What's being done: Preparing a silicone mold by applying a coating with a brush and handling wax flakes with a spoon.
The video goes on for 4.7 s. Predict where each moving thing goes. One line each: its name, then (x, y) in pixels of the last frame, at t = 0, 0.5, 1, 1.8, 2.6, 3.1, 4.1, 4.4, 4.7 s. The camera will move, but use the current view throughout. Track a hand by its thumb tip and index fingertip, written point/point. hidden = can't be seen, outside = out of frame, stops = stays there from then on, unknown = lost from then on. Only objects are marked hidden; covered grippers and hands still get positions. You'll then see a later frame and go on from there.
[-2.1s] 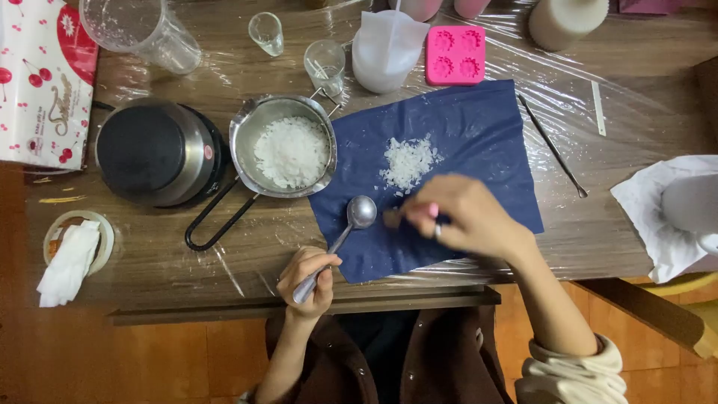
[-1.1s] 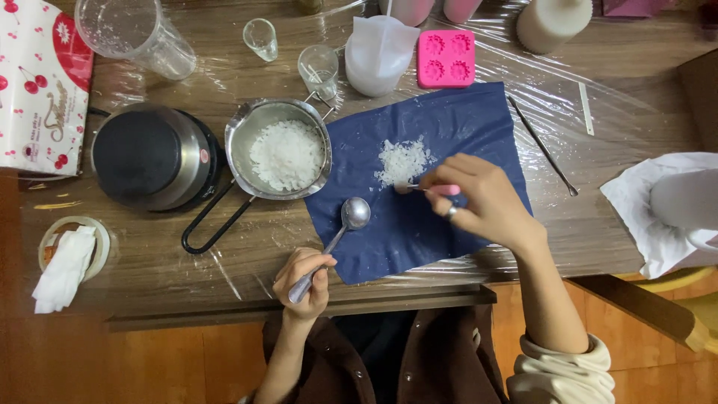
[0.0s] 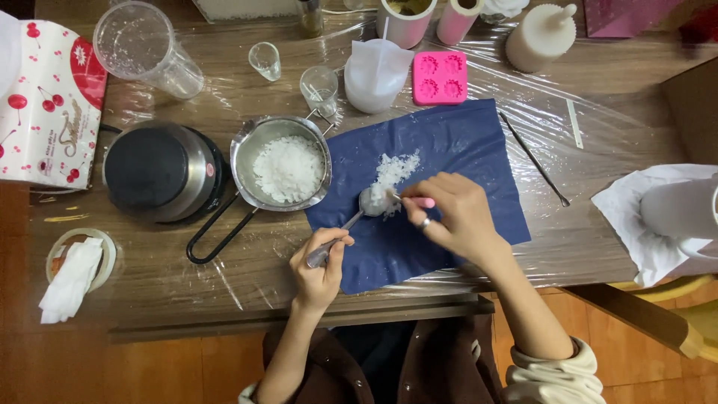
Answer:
metal spoon: (351, 222) (346, 223) (340, 231) (342, 232) (279, 231) (249, 223) (261, 225) stops
pink-handled brush: (412, 200) (417, 194) (442, 199) (398, 203) (368, 198) (318, 195) (311, 209) (311, 210) (317, 203)
left hand: (339, 236)/(346, 236) (332, 236)/(342, 235) (320, 246)/(333, 244) (324, 244)/(336, 243) (253, 270)/(271, 255) (238, 259)/(248, 244) (254, 258)/(266, 245) stops
right hand: (402, 207)/(407, 203) (409, 197)/(417, 194) (430, 193)/(441, 199) (390, 206)/(394, 202) (374, 215)/(366, 204) (320, 206)/(316, 195) (317, 223)/(308, 211) (320, 224)/(310, 213) (324, 221)/(314, 206)

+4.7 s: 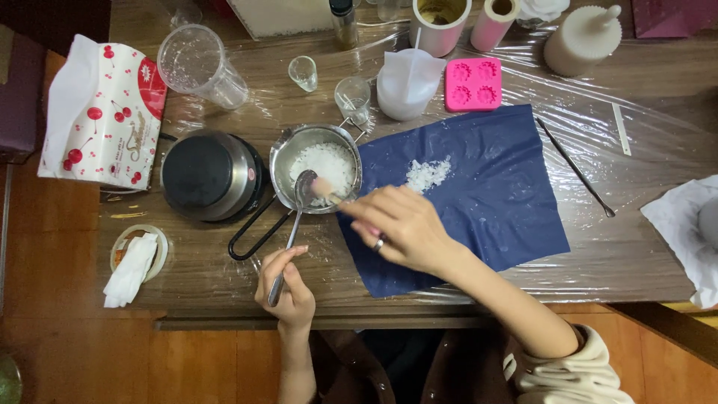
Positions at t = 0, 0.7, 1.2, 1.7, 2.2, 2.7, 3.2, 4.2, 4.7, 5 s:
metal spoon: (294, 229) (294, 240) (347, 263) (350, 262) (347, 254) (370, 235) (372, 232) (365, 234) (363, 236) (353, 238)
pink-handled brush: (347, 208) (395, 191) (409, 199) (437, 208) (449, 191) (459, 175) (461, 184) (448, 193) (455, 213) (462, 202)
left hand: (287, 261)/(297, 249) (284, 281)/(289, 268) (339, 301)/(346, 283) (339, 294)/(346, 278) (334, 280)/(340, 268) (360, 248)/(367, 246) (358, 244)/(367, 243) (351, 248)/(360, 245) (343, 251)/(355, 248) (319, 264)/(339, 257)
right hand: (353, 225)/(344, 210) (401, 199)/(392, 191) (407, 210)/(414, 209) (436, 213)/(451, 219) (456, 188)/(452, 191) (455, 180)/(460, 174) (452, 185)/(462, 186) (435, 197)/(449, 198) (450, 211)/(452, 217) (466, 206)/(460, 202)

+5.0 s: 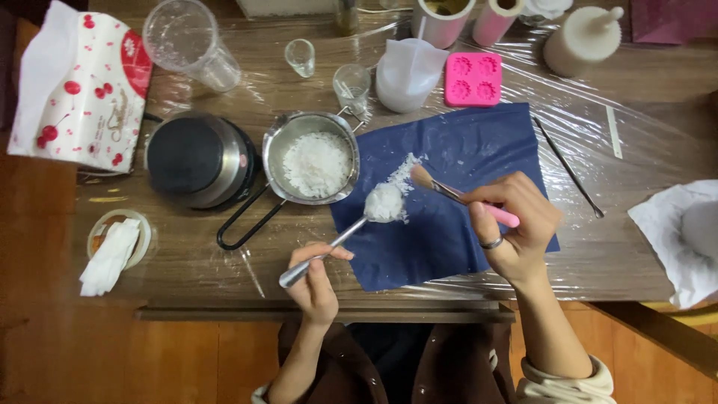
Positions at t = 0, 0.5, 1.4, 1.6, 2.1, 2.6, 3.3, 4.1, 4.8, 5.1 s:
metal spoon: (349, 231) (287, 227) (292, 221) (292, 222) (289, 222) (288, 225) (291, 226) (290, 226) (292, 224) (292, 238)
pink-handled brush: (464, 199) (331, 201) (341, 196) (354, 175) (358, 178) (347, 190) (351, 182) (353, 179) (334, 201) (418, 154)
left hand: (313, 257)/(334, 251) (271, 261)/(284, 248) (282, 256)/(291, 244) (283, 255)/(293, 245) (279, 257)/(289, 245) (279, 259)/(288, 247) (284, 259)/(293, 248) (283, 260)/(292, 247) (285, 259)/(294, 247) (279, 278)/(289, 266)
right hand: (469, 202)/(462, 199) (341, 214)/(329, 200) (351, 206)/(342, 198) (364, 186)/(354, 177) (364, 189)/(357, 182) (354, 199)/(347, 192) (357, 190)/(353, 183) (356, 191)/(350, 182) (344, 213)/(336, 203) (422, 154)/(415, 151)

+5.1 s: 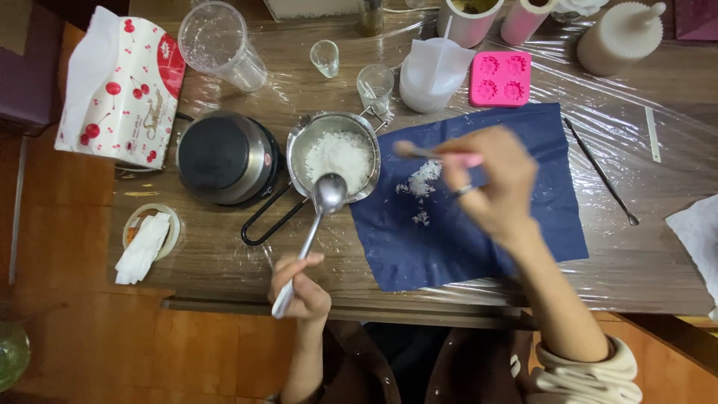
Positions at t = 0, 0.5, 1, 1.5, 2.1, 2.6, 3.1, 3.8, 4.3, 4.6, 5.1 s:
metal spoon: (311, 236) (361, 246) (359, 246) (351, 257) (350, 264) (350, 265) (349, 265) (369, 225) (368, 224) (367, 227) (367, 231)
pink-handled brush: (439, 155) (457, 168) (440, 170) (393, 209) (413, 202) (425, 219) (442, 222) (447, 180) (454, 178) (429, 204) (419, 211)
left hand: (297, 274)/(308, 263) (354, 278)/(361, 268) (350, 269)/(358, 259) (341, 283)/(347, 271) (337, 293)/(345, 278) (336, 295)/(345, 279) (336, 295)/(344, 279) (360, 236)/(368, 233) (356, 240)/(364, 236) (352, 241)/(361, 238) (348, 246)/(361, 242)
right hand: (442, 155)/(436, 151) (452, 168)/(457, 168) (438, 178)/(441, 175) (392, 215)/(394, 210) (408, 210)/(411, 205) (419, 221)/(427, 220) (438, 224)/(446, 221) (447, 183)/(448, 180) (453, 183)/(454, 180) (427, 212)/(427, 208) (415, 216)/(419, 216)

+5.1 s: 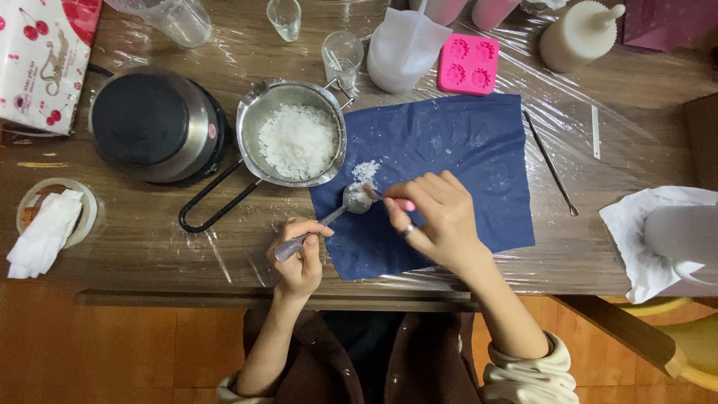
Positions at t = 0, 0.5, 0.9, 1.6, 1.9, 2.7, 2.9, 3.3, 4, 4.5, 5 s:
metal spoon: (331, 218) (327, 219) (322, 216) (322, 215) (321, 218) (269, 198) (261, 202) (265, 198) stops
pink-handled brush: (389, 199) (387, 201) (413, 163) (409, 168) (376, 206) (339, 194) (332, 175) (335, 169) (330, 172) (323, 179) (310, 193)
left hand: (309, 234)/(323, 230) (311, 238)/(322, 232) (302, 231)/(315, 228) (305, 227)/(317, 223) (296, 232)/(312, 225) (241, 237)/(255, 222) (244, 236)/(255, 221) (250, 233)/(261, 219) (252, 241)/(261, 226) (255, 242)/(262, 228) (256, 240)/(267, 225)
right hand: (385, 204)/(388, 203) (382, 203)/(388, 206) (413, 170)/(410, 165) (402, 185)/(408, 179) (373, 217)/(374, 214) (346, 215)/(335, 200) (339, 191)/(335, 178) (342, 188)/(337, 174) (338, 195)/(328, 182) (335, 204)/(325, 191) (322, 212)/(309, 203)

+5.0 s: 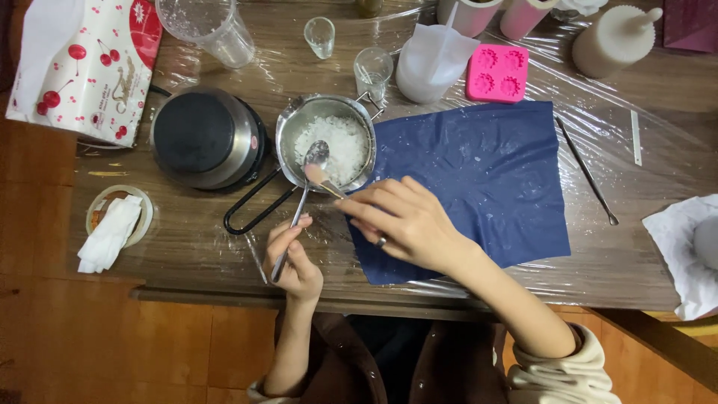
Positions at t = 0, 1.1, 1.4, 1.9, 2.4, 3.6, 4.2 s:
metal spoon: (302, 204) (304, 205) (306, 205) (302, 213) (345, 244) (337, 245) (329, 244)
pink-handled brush: (342, 199) (357, 188) (353, 195) (404, 188) (493, 178) (503, 177) (426, 229)
left hand: (292, 242)/(302, 228) (295, 244)/(306, 232) (297, 245)/(309, 231) (293, 260)/(297, 241) (330, 286)/(327, 272) (327, 282)/(331, 265) (311, 279)/(319, 263)
right hand: (353, 217)/(342, 208) (361, 205)/(352, 196) (361, 210)/(351, 203) (409, 205)/(404, 193) (504, 180)/(501, 181) (510, 179)/(507, 180) (428, 237)/(424, 237)

